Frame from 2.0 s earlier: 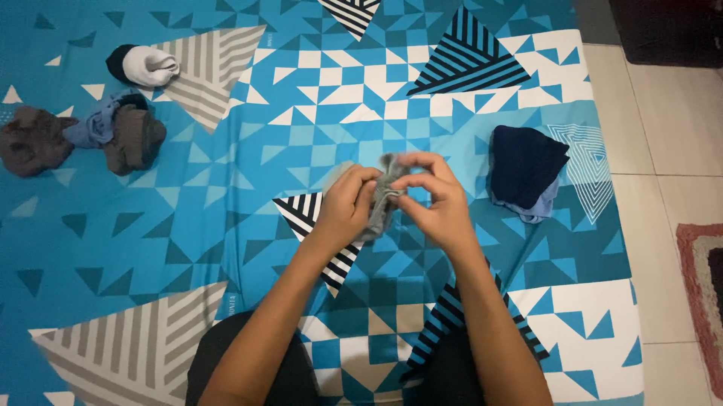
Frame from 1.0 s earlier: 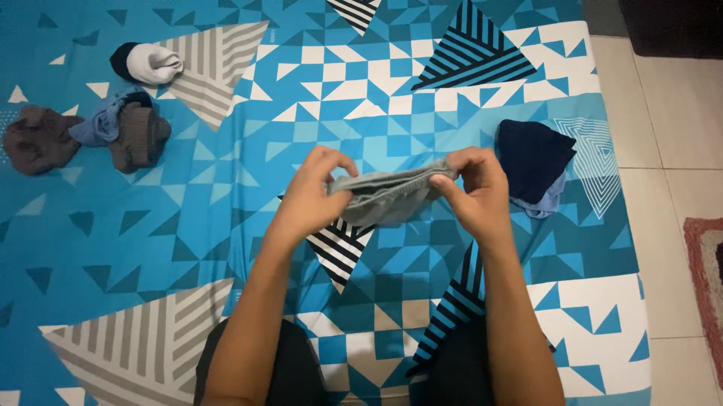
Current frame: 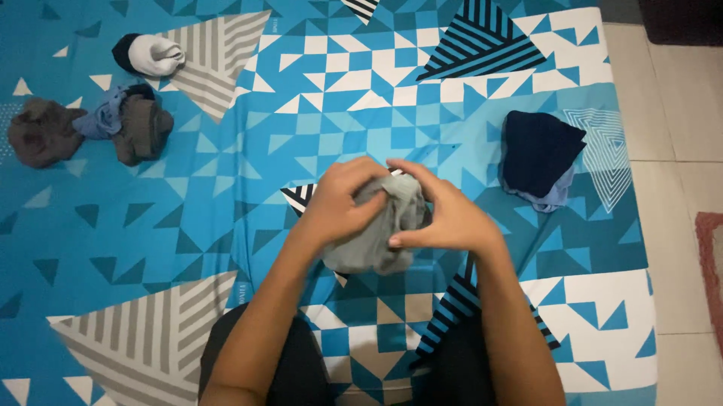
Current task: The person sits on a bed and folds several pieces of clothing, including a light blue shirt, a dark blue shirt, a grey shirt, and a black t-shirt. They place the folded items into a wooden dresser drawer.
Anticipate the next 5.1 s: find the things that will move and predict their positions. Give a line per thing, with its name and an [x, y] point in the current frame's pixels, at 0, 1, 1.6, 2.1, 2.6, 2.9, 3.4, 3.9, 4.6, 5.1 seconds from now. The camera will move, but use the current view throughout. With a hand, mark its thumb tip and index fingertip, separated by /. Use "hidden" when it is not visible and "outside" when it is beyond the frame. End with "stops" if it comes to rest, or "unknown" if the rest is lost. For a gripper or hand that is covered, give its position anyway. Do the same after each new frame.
light grey underwear: [378, 226] [408, 180] [545, 159] [476, 175] [445, 205] [463, 220] hidden hidden hidden hidden
folded navy and light blue clothes stack: [540, 158] [540, 158] [538, 137] [462, 151] [405, 179] [406, 189] hidden hidden hidden hidden
left hand: [385, 199]/[392, 182] [399, 172]/[406, 167] [556, 161]/[500, 138] [482, 164]/[485, 166] [446, 202]/[430, 182] [453, 212]/[438, 195] unknown
right hand: [390, 249]/[383, 166] [434, 162]/[428, 144] [574, 151]/[594, 143] [496, 171]/[520, 150] [485, 194]/[455, 184] [504, 213]/[481, 191] unknown

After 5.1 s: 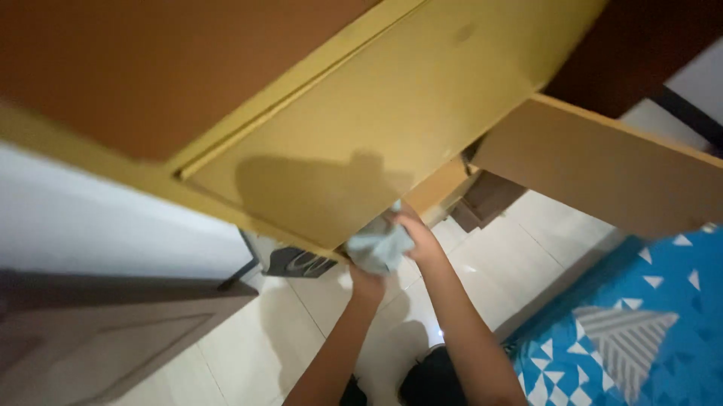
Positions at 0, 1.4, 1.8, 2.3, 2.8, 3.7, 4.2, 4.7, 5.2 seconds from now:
left hand: [354, 242]/[371, 229] [449, 236]/[452, 228] [658, 372]/[674, 376] outside outside outside outside outside outside
right hand: [398, 252]/[387, 220] [578, 293]/[578, 272] outside outside outside outside outside outside outside

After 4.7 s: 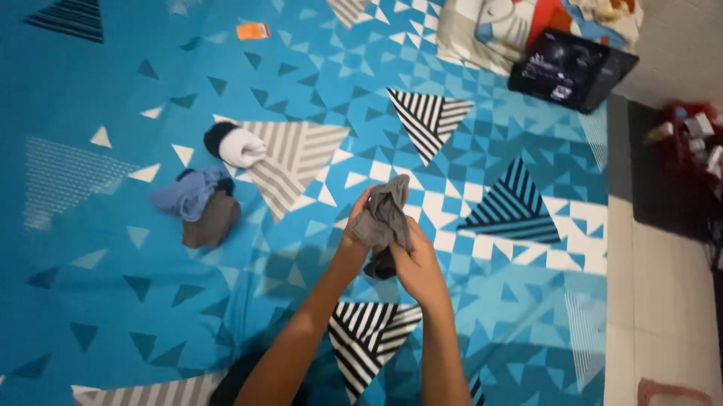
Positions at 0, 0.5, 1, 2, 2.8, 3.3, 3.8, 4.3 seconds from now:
dark grey underwear: [384, 223] [436, 288] [448, 317] [424, 314] [425, 308] [423, 329] [342, 276] [389, 331]
left hand: [381, 221]/[373, 189] [438, 303]/[432, 277] [451, 346]/[447, 319] [394, 270]/[410, 253] [401, 268]/[406, 262] [378, 263]/[373, 244] [312, 218]/[329, 216] [416, 334]/[417, 333]
right hand: [394, 238]/[387, 218] [453, 303]/[443, 289] [459, 347]/[463, 321] [488, 356]/[488, 346] [477, 381]/[475, 362] [488, 372]/[489, 353] outside/[378, 405] [415, 374]/[411, 361]

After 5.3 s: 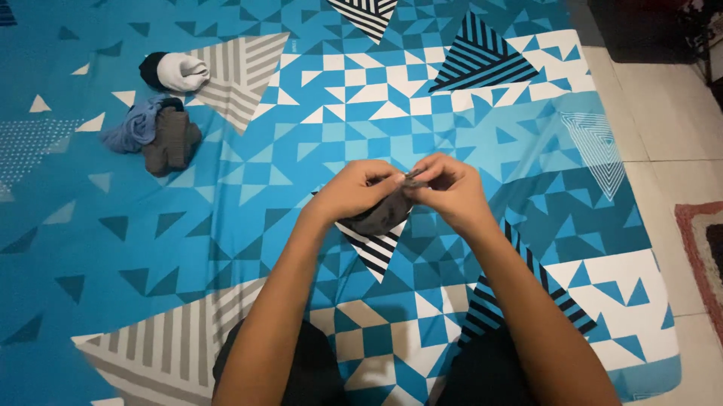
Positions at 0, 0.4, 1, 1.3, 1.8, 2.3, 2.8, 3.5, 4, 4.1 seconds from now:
dark grey underwear: [384, 209] [386, 183] [399, 195] [420, 181] [394, 173] [401, 165] [376, 180] [391, 163] [403, 148] [403, 148]
dark grey underwear: [172, 141] [172, 141] [172, 141] [172, 141] [172, 141] [172, 141] [143, 153] [371, 172] [369, 192] [371, 179]
left hand: [400, 181]/[404, 184] [356, 179]/[373, 161] [398, 213]/[398, 191] [382, 155]/[371, 140] [381, 167]/[384, 157] [307, 149]/[280, 136] [178, 166]/[138, 167] [357, 153]/[352, 155] [352, 169]/[363, 147] [332, 149]/[338, 130]
right hand: [410, 190]/[419, 184] [432, 170]/[448, 152] [402, 224]/[403, 153] [424, 164]/[424, 161] [411, 153]/[407, 151] [412, 153]/[436, 133] [389, 177]/[402, 150] [387, 157]/[393, 134] [391, 173]/[392, 157] [413, 165]/[402, 145]

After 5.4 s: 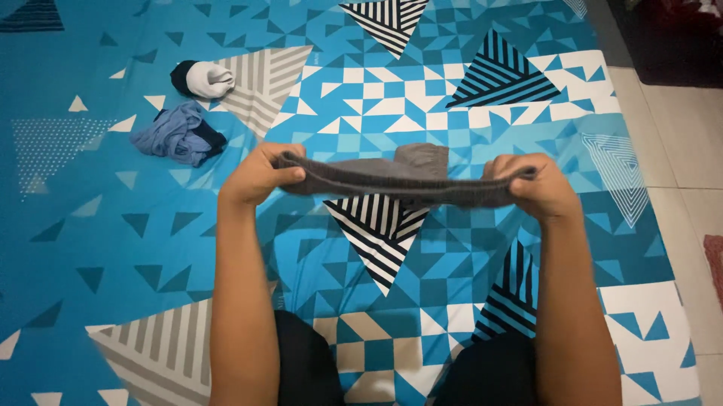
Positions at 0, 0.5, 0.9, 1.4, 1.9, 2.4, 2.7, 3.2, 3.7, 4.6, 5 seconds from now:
dark grey underwear: [401, 185] [393, 187] [381, 194] [444, 173] [405, 169] [422, 148] [395, 164] [419, 154] [407, 160] [444, 148] [444, 148]
blue underwear with navy waistband: [177, 134] [177, 134] [177, 134] [177, 134] [177, 134] [177, 134] [177, 134] [177, 134] [177, 134] [172, 136] [354, 134]
left hand: [308, 174]/[298, 171] [397, 156]/[387, 157] [389, 171]/[391, 152] [403, 156]/[397, 155] [382, 155]/[393, 142] [384, 159]/[382, 161] [356, 151]/[399, 152] [390, 154]/[392, 150] [337, 155]/[316, 137] [221, 149]/[212, 140] [368, 142]/[363, 132]
right hand: [512, 185]/[502, 184] [400, 161]/[403, 154] [383, 174]/[429, 118] [460, 136]/[470, 139] [416, 154]/[410, 154] [431, 136]/[427, 133] [415, 143]/[400, 151] [441, 138]/[440, 142] [384, 180]/[395, 151] [313, 197]/[309, 182] [370, 150]/[370, 128]

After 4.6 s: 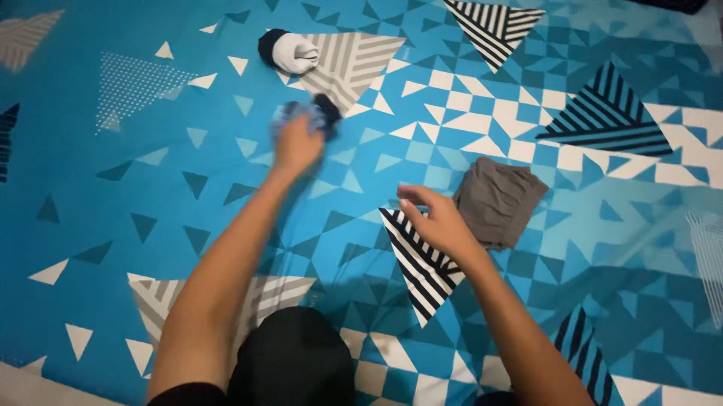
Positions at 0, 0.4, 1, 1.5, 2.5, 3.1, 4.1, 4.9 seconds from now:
blue underwear with navy waistband: [305, 117] [513, 168] [575, 222] [559, 217] [522, 216] [529, 204] [525, 218] [525, 225]
left hand: [318, 131]/[312, 120] [481, 166]/[474, 153] [380, 127]/[385, 129] [385, 126]/[389, 132] [498, 170]/[490, 173] [486, 196]/[488, 181] [481, 172]/[487, 156] [481, 147]/[480, 131]
right hand: [402, 204]/[399, 187] [482, 174]/[487, 151] outside/[716, 184] outside/[701, 176] [500, 181]/[509, 183] [531, 178]/[531, 172] [506, 195]/[503, 162] [535, 201]/[519, 171]

